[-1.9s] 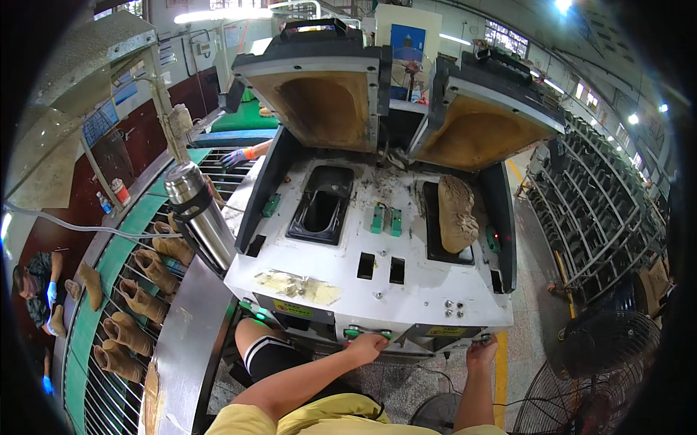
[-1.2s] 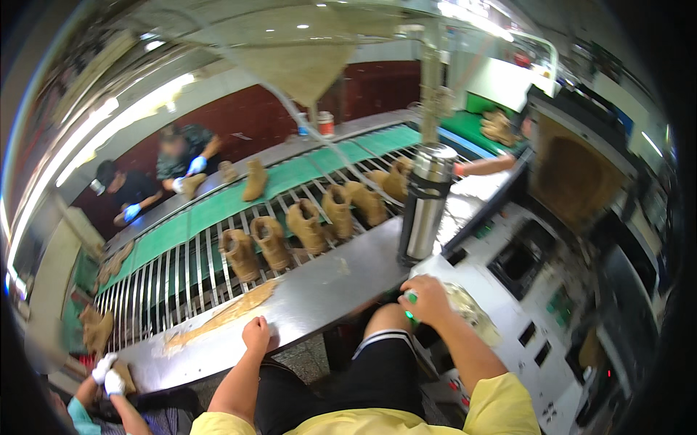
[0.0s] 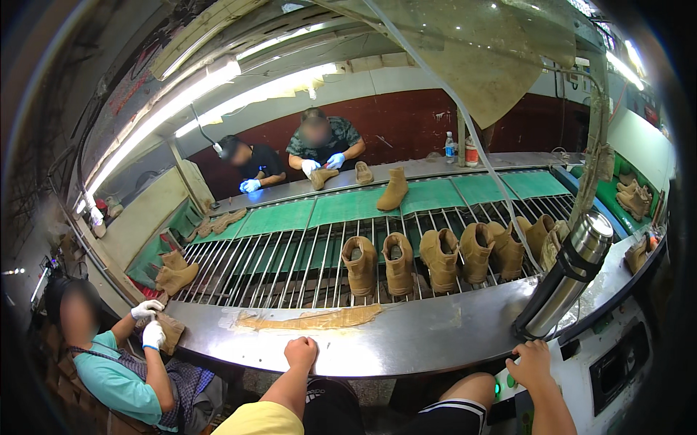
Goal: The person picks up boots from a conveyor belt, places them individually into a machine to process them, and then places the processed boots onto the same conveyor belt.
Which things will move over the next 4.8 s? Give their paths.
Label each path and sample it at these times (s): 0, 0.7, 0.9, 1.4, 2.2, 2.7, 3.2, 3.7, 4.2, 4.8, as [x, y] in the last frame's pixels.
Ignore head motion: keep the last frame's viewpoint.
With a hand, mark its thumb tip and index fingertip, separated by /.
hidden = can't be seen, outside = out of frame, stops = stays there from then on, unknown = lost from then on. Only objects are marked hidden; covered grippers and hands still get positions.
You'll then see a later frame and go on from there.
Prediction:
tan suede boot: [322, 177] [322, 177] [322, 177] [322, 177] [322, 177] [322, 177] [322, 177] [322, 177] [294, 177] [289, 176]
left hand: [309, 339]/[308, 346] [308, 340]/[307, 347] [308, 340]/[307, 346] [309, 340]/[307, 346] [309, 339]/[307, 347] [308, 341]/[307, 348] [309, 324]/[308, 332] [299, 250]/[295, 253] [297, 245]/[287, 246] [291, 217]/[289, 224]
right hand: [509, 362]/[516, 356] [509, 363]/[516, 356] [509, 362]/[516, 356] [509, 362]/[516, 357] [510, 362]/[517, 357] [511, 362]/[518, 357] [522, 355]/[526, 354] [542, 368]/[544, 366] [540, 384]/[547, 376] [541, 386]/[548, 378]

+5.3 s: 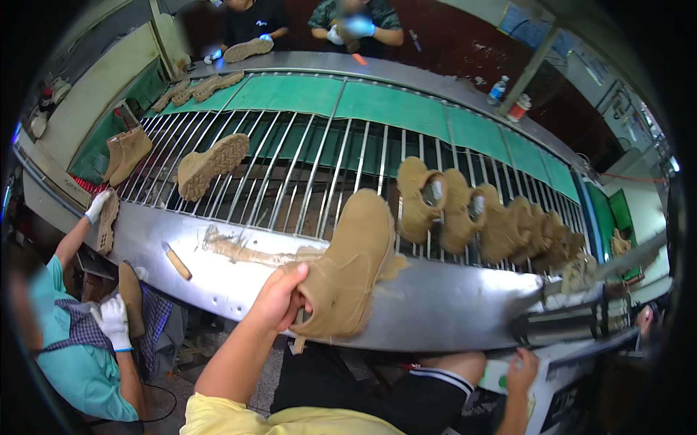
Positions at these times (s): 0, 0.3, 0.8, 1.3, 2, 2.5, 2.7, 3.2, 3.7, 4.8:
tan suede boot: [346, 270] [396, 402] [516, 428] [578, 414] [567, 399] [567, 399] [572, 400] [572, 398] [572, 389] hidden
left hand: [304, 264]/[319, 271] [329, 416]/[351, 399] [441, 427]/[439, 428] [382, 300]/[380, 303] [374, 300]/[373, 304] [375, 299]/[373, 304] [378, 301]/[375, 306] [432, 323]/[432, 327] [455, 339]/[455, 341] outside/[510, 424]
right hand: [514, 360]/[519, 351] [417, 393]/[410, 353] outside/[530, 424] [597, 406]/[603, 412] [583, 386]/[580, 392] [581, 388]/[586, 402] [562, 397]/[577, 402] [564, 407]/[580, 408] unknown

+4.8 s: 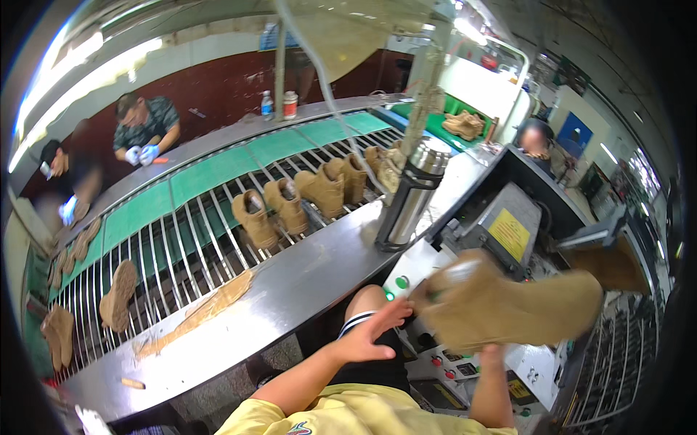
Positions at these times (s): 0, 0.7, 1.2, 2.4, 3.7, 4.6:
tan suede boot: [501, 304] [210, 252] [224, 240] [237, 234] stops
tan suede boot: [118, 296] [118, 296] [118, 296] [117, 283] [509, 344] [552, 314]
left hand: [393, 355]/[402, 301] [199, 261]/[198, 253] [232, 245]/[221, 237] [124, 305]/[104, 287] [279, 294]/[281, 297] [272, 293]/[270, 299]
right hand: [493, 340]/[492, 310] [361, 327]/[363, 323] [369, 322]/[371, 323] [368, 324]/[371, 325] [524, 363]/[524, 342] [558, 298]/[578, 292]

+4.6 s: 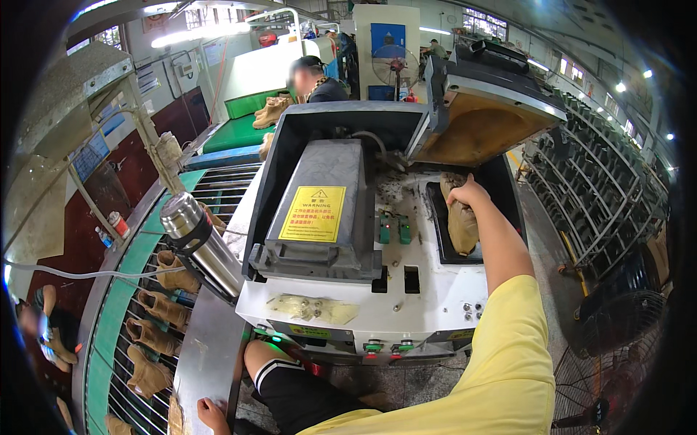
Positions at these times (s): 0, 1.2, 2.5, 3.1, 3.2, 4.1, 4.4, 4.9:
tan suede boot: hidden [329, 209] [347, 209] [194, 379] [171, 418] [147, 403] stops
tan suede boot: [59, 350] [59, 350] [59, 350] [59, 350] [59, 350] [59, 350] [128, 430] outside
left hand: [204, 399]/[208, 404] [378, 362]/[382, 361] [211, 422]/[215, 421] [198, 431]/[189, 397] outside/[172, 423] [155, 422]/[151, 419] outside/[144, 428] outside
right hand: [452, 203]/[473, 176] [488, 349]/[480, 352] [342, 237]/[368, 208] [227, 402]/[213, 374] [209, 418]/[195, 400] [279, 374]/[285, 373] [274, 373]/[282, 372] [275, 378]/[281, 376]

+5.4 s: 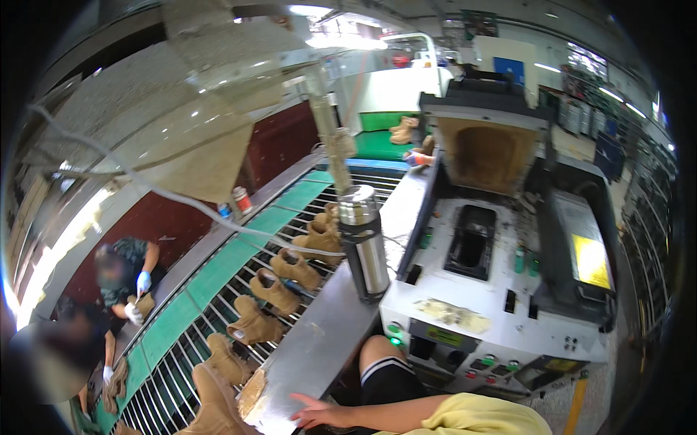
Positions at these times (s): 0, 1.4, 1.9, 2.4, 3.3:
tan suede boot: hidden hidden [570, 263] [576, 252] [605, 296]
tan suede boot: [216, 407] [490, 229] [482, 231] [479, 232] hidden
left hand: [185, 432]/outside [302, 393]/[302, 392] [305, 388]/[307, 388] [374, 331]/[392, 329] [330, 391]/[338, 389]
right hand: [303, 414]/[294, 402] [487, 212]/[513, 198] [478, 234]/[494, 222] [569, 276]/[585, 256] [583, 310]/[598, 304]

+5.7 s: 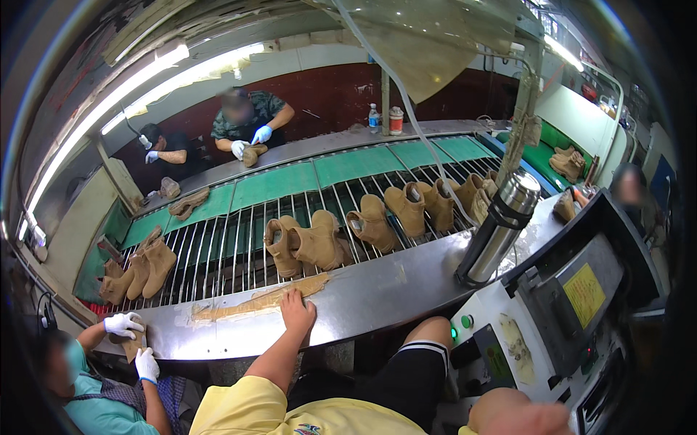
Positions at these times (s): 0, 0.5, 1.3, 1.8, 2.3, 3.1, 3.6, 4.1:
left hand: [309, 303]/[299, 292] [307, 304]/[298, 295] [306, 305]/[297, 295] [305, 305]/[296, 295] [305, 306]/[295, 295] [304, 306]/[295, 296] [304, 307]/[295, 297] [270, 240]/[270, 243]
right hand: outside [420, 346]/[420, 346] [420, 347]/[420, 347] [421, 347]/[421, 347] [421, 347]/[422, 348] [420, 348]/[421, 349] stops

